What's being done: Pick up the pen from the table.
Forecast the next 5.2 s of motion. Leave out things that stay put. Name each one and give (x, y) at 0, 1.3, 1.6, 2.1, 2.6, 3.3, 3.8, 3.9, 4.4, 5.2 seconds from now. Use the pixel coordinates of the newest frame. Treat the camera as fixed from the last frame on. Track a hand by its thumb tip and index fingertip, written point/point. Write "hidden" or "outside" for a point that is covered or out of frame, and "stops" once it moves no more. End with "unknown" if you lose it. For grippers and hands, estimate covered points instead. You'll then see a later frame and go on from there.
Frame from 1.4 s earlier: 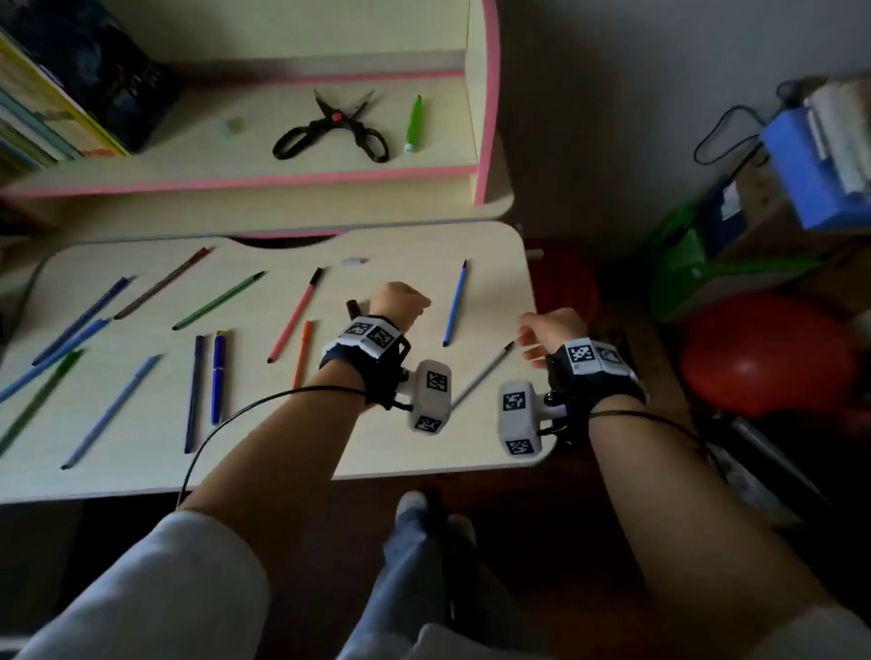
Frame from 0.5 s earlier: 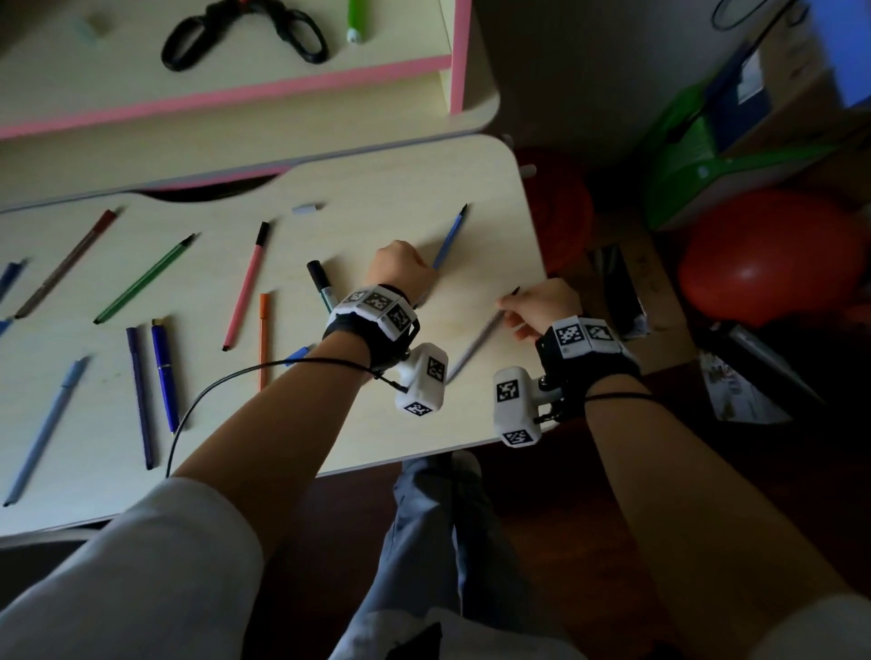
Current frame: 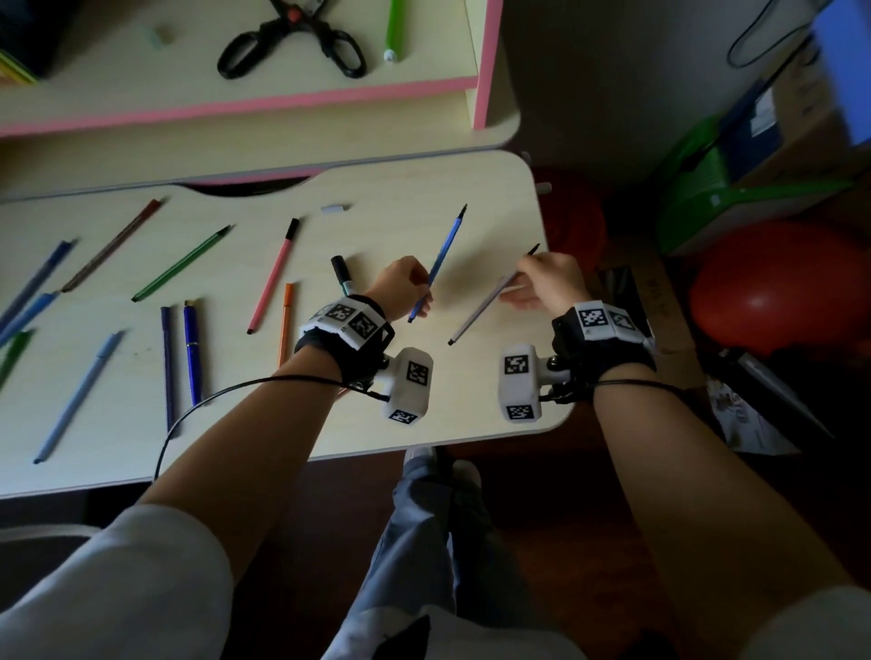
blue felt-tip pen: (438, 263) (244, 308) (254, 332) (263, 339) (244, 354) (240, 327) (214, 308) (214, 314) (174, 324) (185, 329)
gray felt-tip pen: (491, 295) (239, 324) (244, 344) (252, 344) (232, 359) (197, 339) (169, 318) (168, 325) (121, 339) (153, 335)
orange felt-tip pen: (286, 324) (286, 324) (286, 324) (287, 345) (263, 354) (288, 315) (285, 330) (270, 335) (223, 318) (219, 331)
brown felt-tip pen: hidden (321, 406) (321, 406) (334, 402) (339, 382) (272, 358) (262, 358) (248, 367) (216, 339) (223, 343)
left hand: (415, 288)/(425, 287) (238, 352)/(240, 352) (269, 374)/(253, 376) (268, 391)/(262, 386) (243, 385)/(230, 413) (234, 367)/(234, 378) (210, 338)/(226, 352) (213, 342)/(231, 353) (191, 357)/(173, 374) (188, 360)/(185, 361)
right hand: (519, 270)/(512, 276) (342, 339)/(342, 358) (349, 373)/(342, 395) (350, 378)/(351, 393) (360, 360)/(349, 370) (275, 314)/(276, 315) (262, 333)/(259, 338) (246, 337)/(243, 341) (216, 326)/(220, 340) (334, 344)/(320, 331)

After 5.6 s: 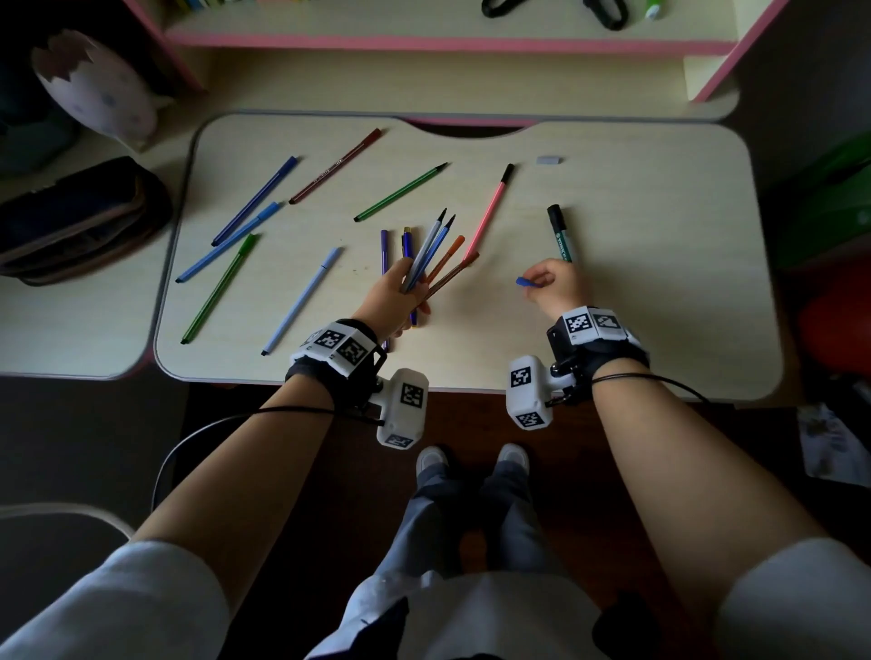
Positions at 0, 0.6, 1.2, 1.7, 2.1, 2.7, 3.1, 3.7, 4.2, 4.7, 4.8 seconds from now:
blue felt-tip pen: (431, 252) (468, 212) (492, 218) (494, 235) (501, 231) (501, 223) (487, 220) (488, 165) (505, 134) (497, 132) (497, 132)
gray felt-tip pen: (423, 250) (453, 215) (474, 211) (476, 228) (482, 222) (477, 219) (461, 218) (463, 166) (482, 139) stops
orange felt-tip pen: (442, 264) (464, 237) (491, 204) (492, 207) (493, 209) (494, 213) (487, 188) (478, 157) hidden hidden hidden
brown felt-tip pen: (450, 275) (474, 232) (494, 233) (498, 245) (504, 243) (495, 247) (482, 237) (481, 183) (501, 147) stops
blue pen cap: (525, 282) (545, 212) (550, 190) (544, 203) (536, 212) (534, 205) (515, 204) (513, 143) (523, 115) (514, 114) (514, 114)
left hand: (425, 284)/(424, 282) (443, 240)/(455, 242) (460, 239)/(470, 255) (465, 253)/(476, 265) (466, 250)/(476, 261) (464, 245)/(475, 260) (448, 238)/(458, 253) (455, 189)/(461, 205) (480, 157)/(486, 172) stops
right hand: (529, 289)/(525, 279) (554, 227)/(539, 207) (562, 189)/(559, 179) (550, 200)/(543, 191) (542, 206)/(536, 200) (537, 203)/(526, 199) (521, 196)/(509, 198) (565, 156)/(554, 160) (542, 155)/(545, 148) (548, 161)/(544, 161) (543, 154)/(546, 156)

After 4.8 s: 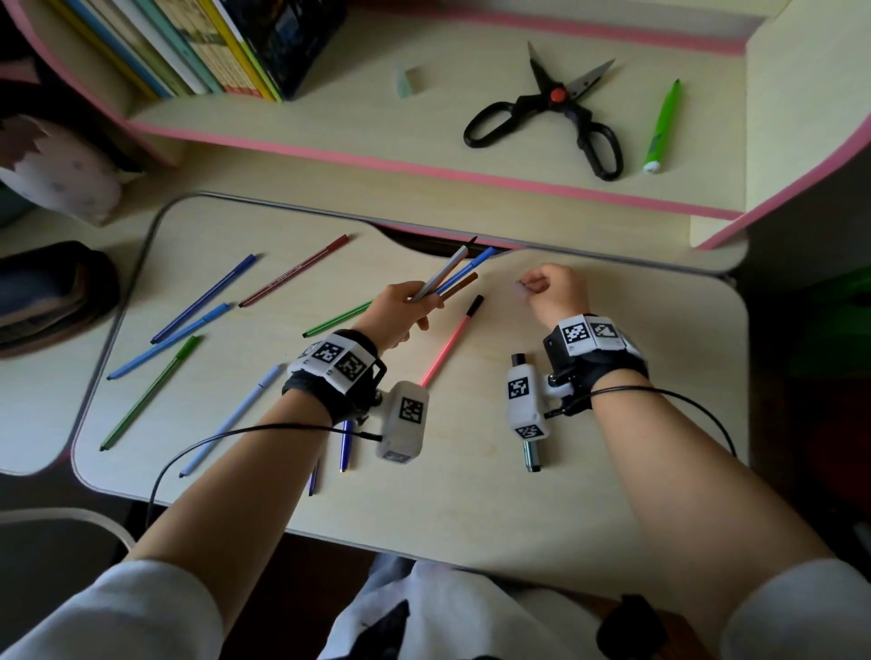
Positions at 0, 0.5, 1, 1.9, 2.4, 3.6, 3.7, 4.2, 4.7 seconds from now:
blue felt-tip pen: (464, 271) (464, 277) (459, 296) (462, 290) (462, 279) hidden hidden hidden (318, 351)
gray felt-tip pen: (441, 274) (441, 273) (437, 290) (436, 285) (437, 276) (430, 303) (425, 306) (354, 331) (309, 371)
blue pen cap: (486, 253) (493, 261) (493, 283) (496, 277) (493, 267) hidden hidden hidden hidden
gray pen cap: (523, 287) (532, 256) (515, 263) (490, 260) (485, 253) (451, 283) (445, 285) (378, 305) hidden
left hand: (435, 294)/(442, 305) (427, 295)/(435, 305) (418, 311)/(424, 317) (420, 306)/(427, 317) (420, 294)/(427, 305) (422, 325)/(413, 333) (419, 330)/(408, 339) (347, 359)/(336, 371) (315, 394)/(294, 408)
right hand: (520, 287)/(524, 285) (534, 270)/(527, 250) (530, 252)/(541, 253) (496, 249)/(499, 249) (493, 241)/(499, 244) (457, 269)/(451, 256) (450, 272)/(446, 259) (416, 321)/(412, 316) (434, 349)/(443, 356)

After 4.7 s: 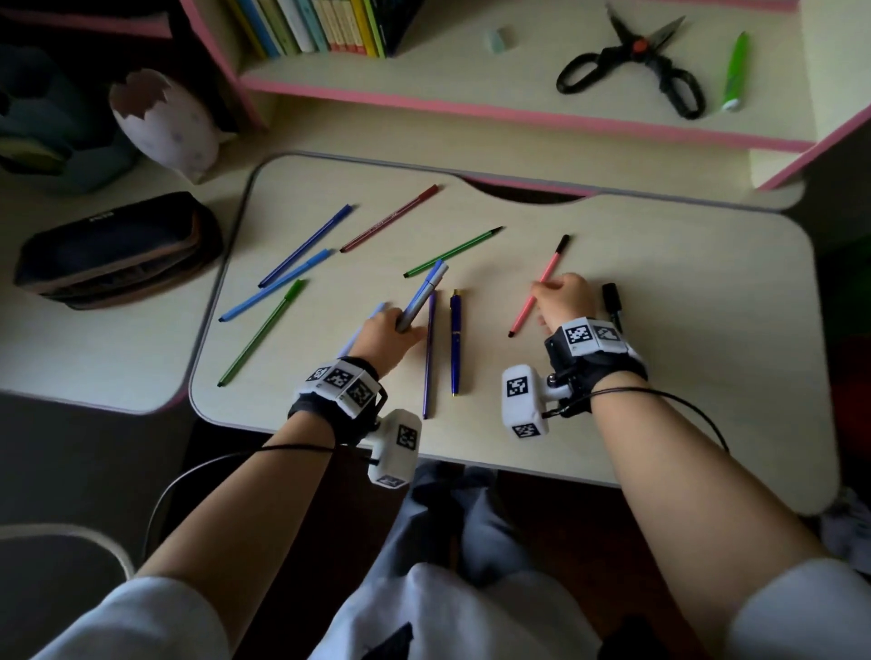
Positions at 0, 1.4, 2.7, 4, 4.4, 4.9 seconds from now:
blue felt-tip pen: (427, 283) (344, 302) (353, 251) (443, 232) (496, 257) (488, 258)
gray felt-tip pen: (419, 302) (347, 322) (360, 267) (446, 256) (497, 277) (486, 276)
pink pen with black cap: (539, 286) (466, 298) (487, 211) (567, 223) (625, 283) (618, 273)
blue pen with gold trim: (456, 342) (447, 348) (479, 229) (559, 245) (631, 305) (625, 297)
light blue felt-tip pen: (365, 328) (354, 333) hidden (453, 214) (518, 244) (514, 244)
uncapped green felt-tip pen: (453, 252) (453, 252) (453, 252) hidden (619, 311) (593, 339)
green marker with black cap: (612, 306) (612, 306) (612, 306) (612, 306) (612, 306) (597, 346)
left hand: (423, 326)/(407, 337) (345, 341)/(338, 348) (348, 283)/(349, 293) (452, 274)/(431, 278) (493, 298)/(478, 302) (486, 296)/(476, 305)
right hand: (532, 280)/(536, 290) (447, 332)/(462, 333) (468, 249)/(475, 258) (551, 273)/(557, 268) (618, 334)/(631, 331) (592, 315)/(597, 333)

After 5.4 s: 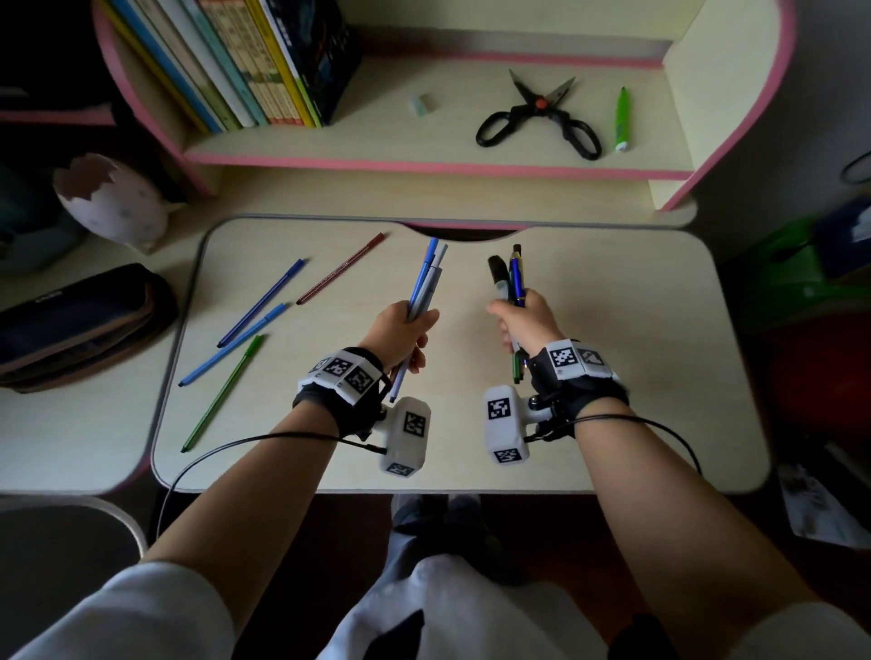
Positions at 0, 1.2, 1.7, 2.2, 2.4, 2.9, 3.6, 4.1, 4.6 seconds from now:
blue felt-tip pen: (422, 276) (441, 290) (445, 280) (450, 262) (456, 251) (452, 222) (449, 271) hidden hidden
orange felt-tip pen: hidden (443, 266) (444, 258) (444, 249) (449, 242) (437, 222) (440, 264) hidden hidden
uncapped green felt-tip pen: (517, 365) (461, 373) hidden hidden hidden hidden hidden hidden hidden
green marker with black cap: (501, 282) (465, 306) (466, 277) (470, 255) (480, 245) (468, 265) (472, 280) (440, 303) (440, 306)
left hand: (435, 309)/(425, 324) (449, 363)/(445, 348) (457, 358)/(451, 342) (450, 373)/(448, 372) (447, 369)/(444, 369) (440, 341)/(444, 344) (440, 350)/(439, 334) (425, 242)/(414, 226) (418, 257)/(400, 256)
right hand: (488, 305)/(495, 306) (427, 317)/(437, 316) (429, 306)/(449, 287) (436, 287)/(451, 265) (440, 279)/(454, 260) (417, 294)/(439, 272) (445, 317)/(447, 315) (435, 344)/(432, 331) (431, 346)/(432, 325)

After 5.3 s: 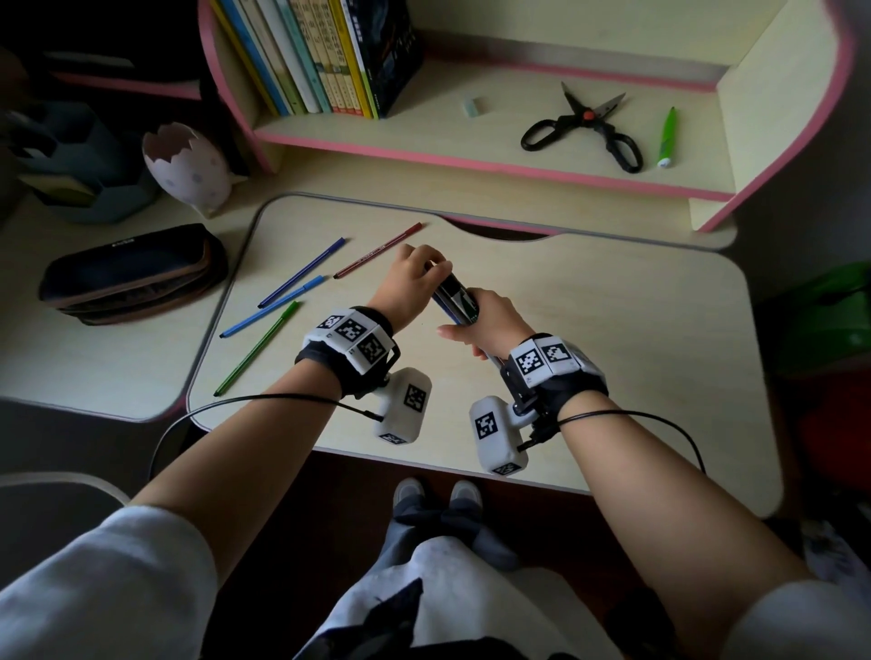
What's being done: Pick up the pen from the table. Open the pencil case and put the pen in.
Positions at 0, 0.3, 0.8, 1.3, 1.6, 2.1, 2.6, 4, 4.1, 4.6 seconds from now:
blue felt-tip pen: hidden hidden hidden hidden (178, 264) (163, 246) (153, 215) (365, 214) (385, 217) (411, 238)
orange felt-tip pen: hidden hidden hidden hidden (181, 259) (166, 241) (160, 212) (372, 212) (395, 215) (402, 223)
green marker with black cap: (460, 302) (450, 290) (389, 300) (276, 296) (208, 258) (186, 239) (181, 215) (392, 217) (413, 221) (444, 237)
black pencil case with brown trim: (133, 274) (133, 274) (133, 274) (133, 274) (133, 274) (132, 271) (135, 269) (335, 280) (363, 289) (421, 305)
left hand: (447, 265)/(444, 266) (434, 252)/(428, 257) (363, 270)/(360, 279) (228, 284)/(233, 287) (114, 264)/(125, 266) (75, 311)/(60, 259) (50, 262)/(58, 252) (273, 251)/(282, 260) (305, 253)/(313, 259) (388, 252)/(395, 254)
right hand: (439, 327)/(451, 312) (445, 317)/(444, 304) (399, 324)/(395, 307) (294, 325)/(295, 309) (209, 298)/(230, 277) (181, 277)/(196, 238) (158, 243)/(193, 239) (378, 257)/(397, 241) (397, 261)/(420, 246) (444, 272)/(452, 238)

